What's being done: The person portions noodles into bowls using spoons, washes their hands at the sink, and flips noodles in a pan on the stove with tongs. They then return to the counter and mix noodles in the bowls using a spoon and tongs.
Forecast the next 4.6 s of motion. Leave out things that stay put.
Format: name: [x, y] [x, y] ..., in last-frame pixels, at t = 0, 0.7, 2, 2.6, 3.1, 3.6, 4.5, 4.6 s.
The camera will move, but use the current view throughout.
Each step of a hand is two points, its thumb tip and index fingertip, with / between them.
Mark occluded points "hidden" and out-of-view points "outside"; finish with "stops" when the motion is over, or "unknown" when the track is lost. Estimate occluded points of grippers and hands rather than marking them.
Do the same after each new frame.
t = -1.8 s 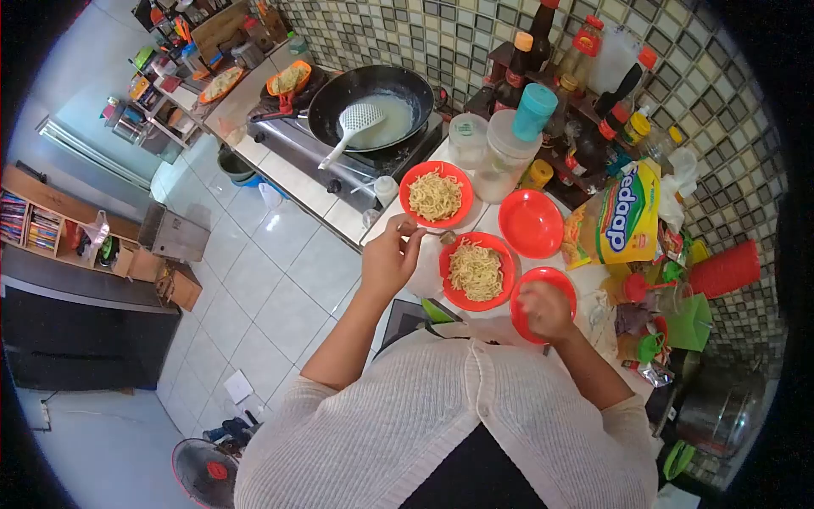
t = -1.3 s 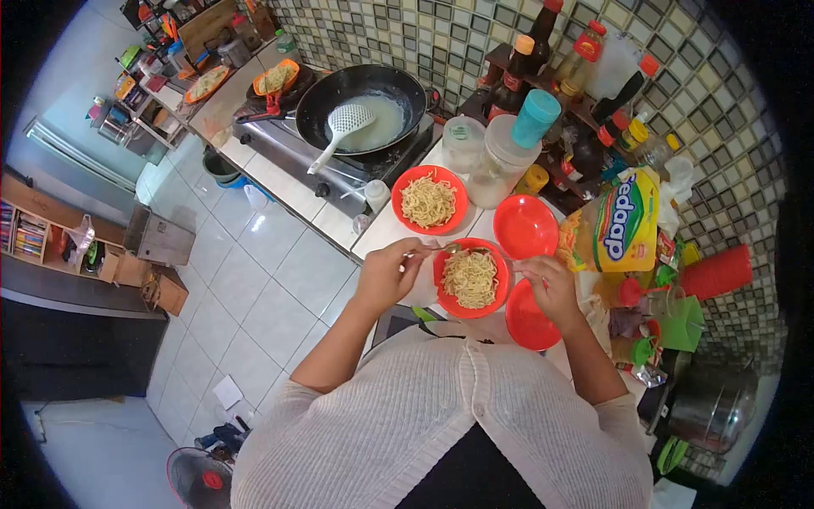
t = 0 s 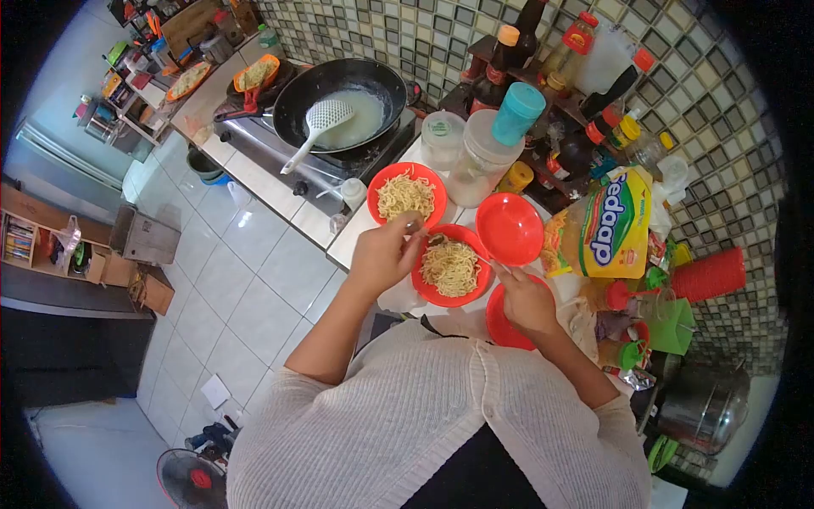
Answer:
metal spoon: [425, 235] [395, 231] [431, 228] [427, 226] [413, 227] [437, 276] [407, 237] [403, 235]
metal spoon: [483, 260] [480, 261] [487, 254] [488, 261] [498, 284] [484, 284] [495, 261] [494, 266]
left hand: [422, 235]/[414, 221] [388, 227]/[376, 215] [423, 214]/[412, 204] [421, 215]/[410, 205] [403, 217]/[394, 203] [440, 270]/[431, 252] [402, 232]/[396, 224] [398, 229]/[394, 221]
right hand: [510, 292]/[499, 265] [507, 283]/[488, 259] [518, 279]/[500, 258] [517, 285]/[498, 263] [523, 303]/[510, 288] [495, 313]/[492, 289] [507, 308]/[504, 280] [506, 308]/[505, 280]

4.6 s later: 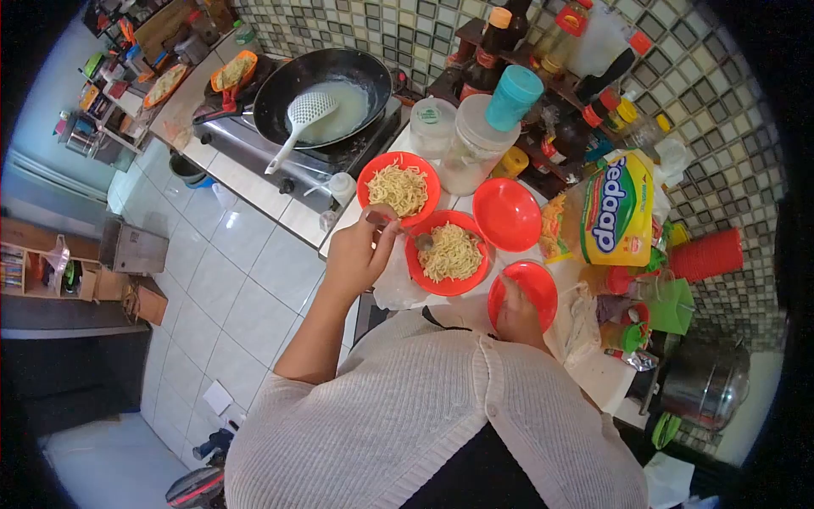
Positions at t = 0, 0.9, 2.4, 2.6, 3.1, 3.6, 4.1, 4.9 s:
metal spoon: [399, 232] [424, 222] [460, 293] [432, 277] [376, 199] [397, 182] [382, 171] [360, 239]
metal spoon: [493, 257] [488, 260] [504, 265] [491, 273] [475, 276] [465, 288] [493, 306] [494, 277]
left hand: [394, 226]/[389, 218] [399, 223]/[406, 220] [429, 290]/[437, 287] [395, 269]/[404, 270] [341, 185]/[352, 188] [367, 166]/[377, 169] [346, 160]/[361, 161] [323, 247]/[332, 240]
right hand: [508, 299]/[506, 271] [489, 292]/[481, 281] [517, 305]/[514, 277] [496, 308]/[497, 277] [477, 324]/[482, 289] [438, 334]/[464, 306] [521, 325]/[518, 319] [518, 291]/[510, 288]

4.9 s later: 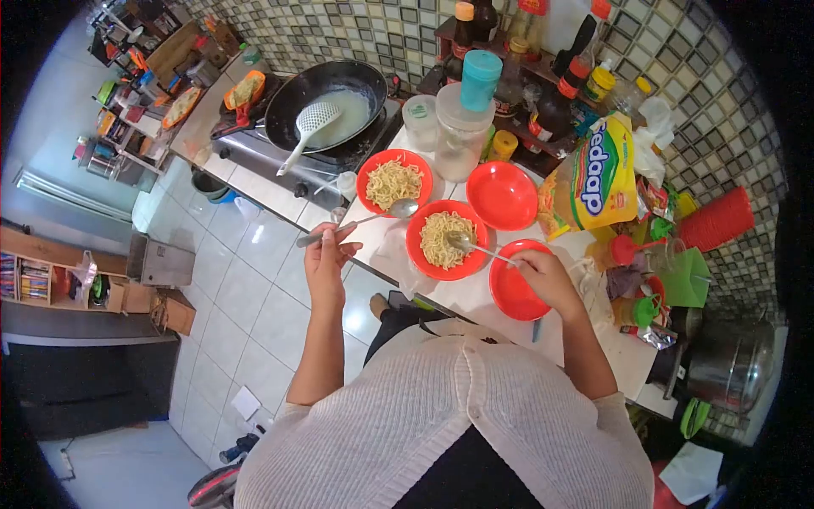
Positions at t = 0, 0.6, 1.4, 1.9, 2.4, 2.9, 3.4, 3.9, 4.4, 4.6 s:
metal spoon: [359, 221] [367, 221] [401, 214] [409, 213] [431, 215] [421, 209] [411, 219] [393, 196] [412, 205] [393, 213]
metal spoon: [490, 252] [491, 243] [504, 226] [499, 223] [490, 231] [501, 231] [501, 231] [496, 231] [486, 255] [503, 250]
left hand: [325, 230]/[334, 224] [333, 232]/[341, 226] [376, 216]/[384, 211] [396, 215]/[393, 209] [423, 223]/[421, 216] [417, 217]/[412, 207] [399, 207]/[388, 201] [379, 194]/[369, 186] [397, 200]/[390, 193] [385, 207]/[374, 199]
right hand: [514, 264]/[508, 262] [517, 257]/[515, 256] [536, 249]/[529, 237] [526, 245]/[519, 233] [511, 256]/[505, 238] [527, 256]/[521, 239] [527, 255]/[521, 244] [528, 262]/[517, 244] [511, 273]/[502, 262] [527, 264]/[519, 253]

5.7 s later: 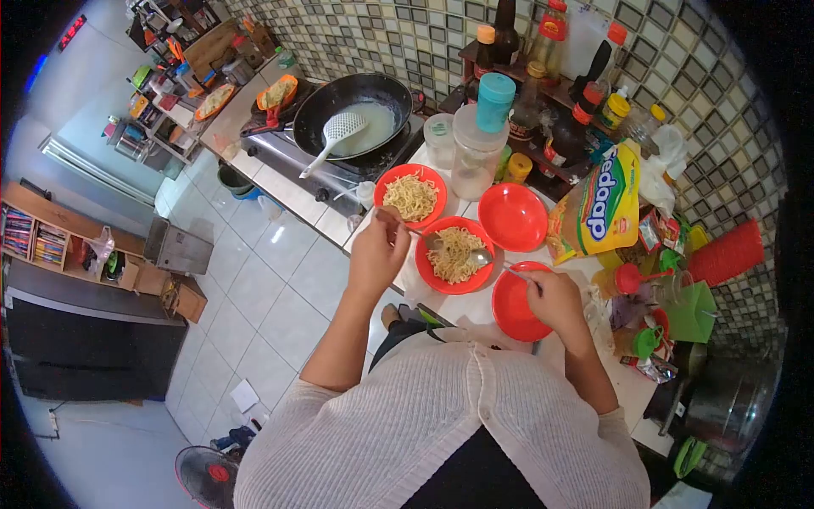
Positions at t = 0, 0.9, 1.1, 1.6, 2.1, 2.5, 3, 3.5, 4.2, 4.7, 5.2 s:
metal spoon: [411, 230] [403, 241] [419, 247] [407, 238] [389, 228] [402, 227] [405, 225] [428, 233] [416, 240] stops
metal spoon: [509, 268] [506, 252] [490, 270] [499, 282] [486, 269] [503, 246] [488, 253] [507, 260] [503, 268] [491, 289] [446, 291]
small clear plastic bag: [410, 276] [410, 276] [410, 276] [410, 276] [410, 276] [410, 276] [410, 276] [410, 276] [410, 276] [401, 297] [404, 275]
left hand: [403, 226]/[395, 219] [396, 234]/[387, 226] [414, 242]/[405, 230] [397, 232]/[389, 224] [379, 227]/[372, 219] [393, 229]/[388, 225] [395, 233]/[388, 225] [419, 239]/[415, 230] [392, 257]/[385, 257] [416, 281]/[406, 276] [425, 256]/[417, 251]
right hand: [530, 284]/[523, 275] [531, 275]/[524, 256] [509, 299]/[500, 275] [521, 305]/[513, 282] [509, 284]/[499, 271] [522, 278]/[515, 254] [511, 282]/[502, 255] [528, 300]/[521, 269] [530, 287]/[523, 272] [525, 282]/[512, 287] [454, 306]/[448, 294]

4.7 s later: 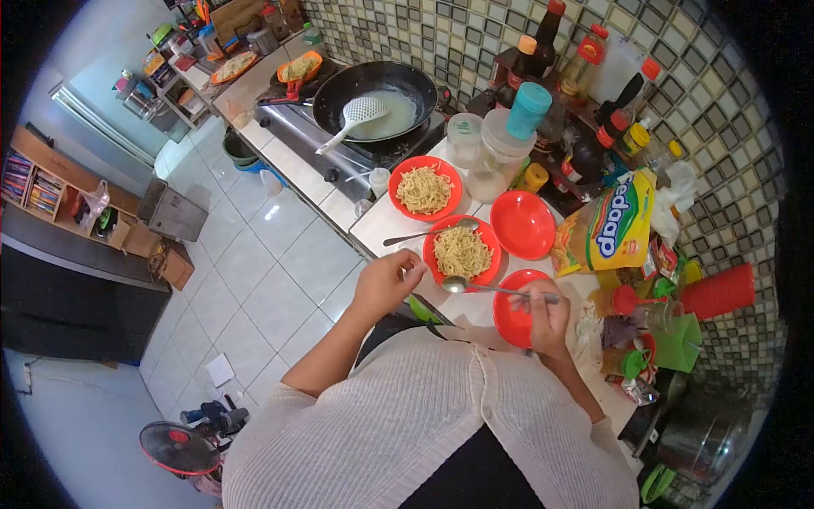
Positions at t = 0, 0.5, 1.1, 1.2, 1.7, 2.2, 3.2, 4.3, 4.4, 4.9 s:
metal spoon: [501, 290] [458, 285] [452, 257] [462, 252] [481, 253] [487, 252] [483, 253] [493, 256] [488, 256] [482, 256]
small clear plastic bag: [426, 284] [440, 262] [423, 252] [423, 250] [420, 248] [444, 256] [444, 240] [449, 240] [451, 244] [445, 249]
left hand: [425, 273]/[415, 267] [440, 248]/[432, 243] [400, 233]/[402, 225] [372, 231]/[377, 226] [403, 263]/[397, 241] [439, 266]/[427, 258] [423, 250]/[414, 248] stops
right hand: [535, 287]/[521, 291] [463, 302]/[460, 289] [459, 260]/[455, 261] [465, 253]/[460, 256] [507, 246]/[497, 253] [509, 243]/[498, 252] [506, 259]/[500, 259] [527, 253]/[513, 259] [515, 255]/[502, 262] [506, 252]/[496, 258]

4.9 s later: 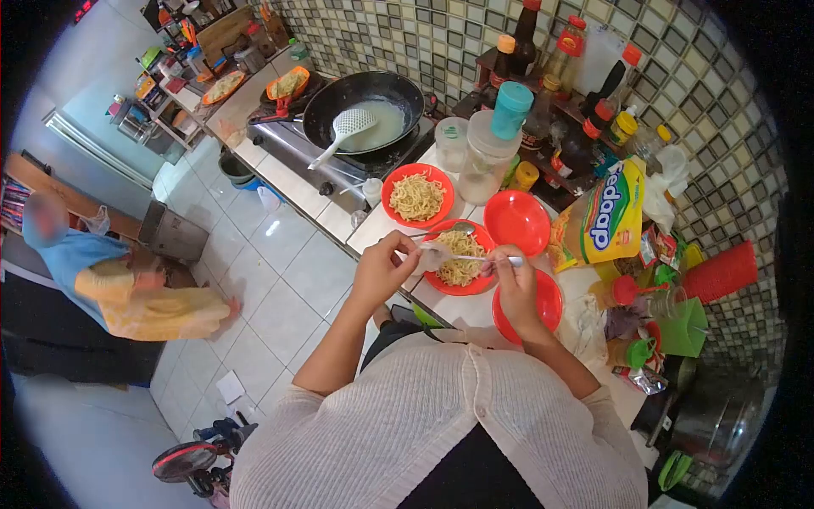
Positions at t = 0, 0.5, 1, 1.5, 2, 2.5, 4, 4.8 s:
metal spoon: [476, 258] [512, 260] [541, 250] [521, 257] [454, 274] [482, 264] [470, 257] [469, 254]
left hand: [418, 254]/[410, 253] [423, 242]/[417, 240] [420, 249]/[415, 247] [419, 249]/[413, 247] [440, 266]/[432, 263] [413, 249]/[406, 245] [404, 249]/[404, 239] [402, 242]/[397, 239]
right hand: [499, 253]/[490, 259] [553, 262]/[542, 264] [546, 273]/[544, 263] [567, 265]/[551, 266] [451, 280]/[448, 277] [516, 264]/[501, 271] [500, 254]/[488, 265] [500, 251]/[486, 263]

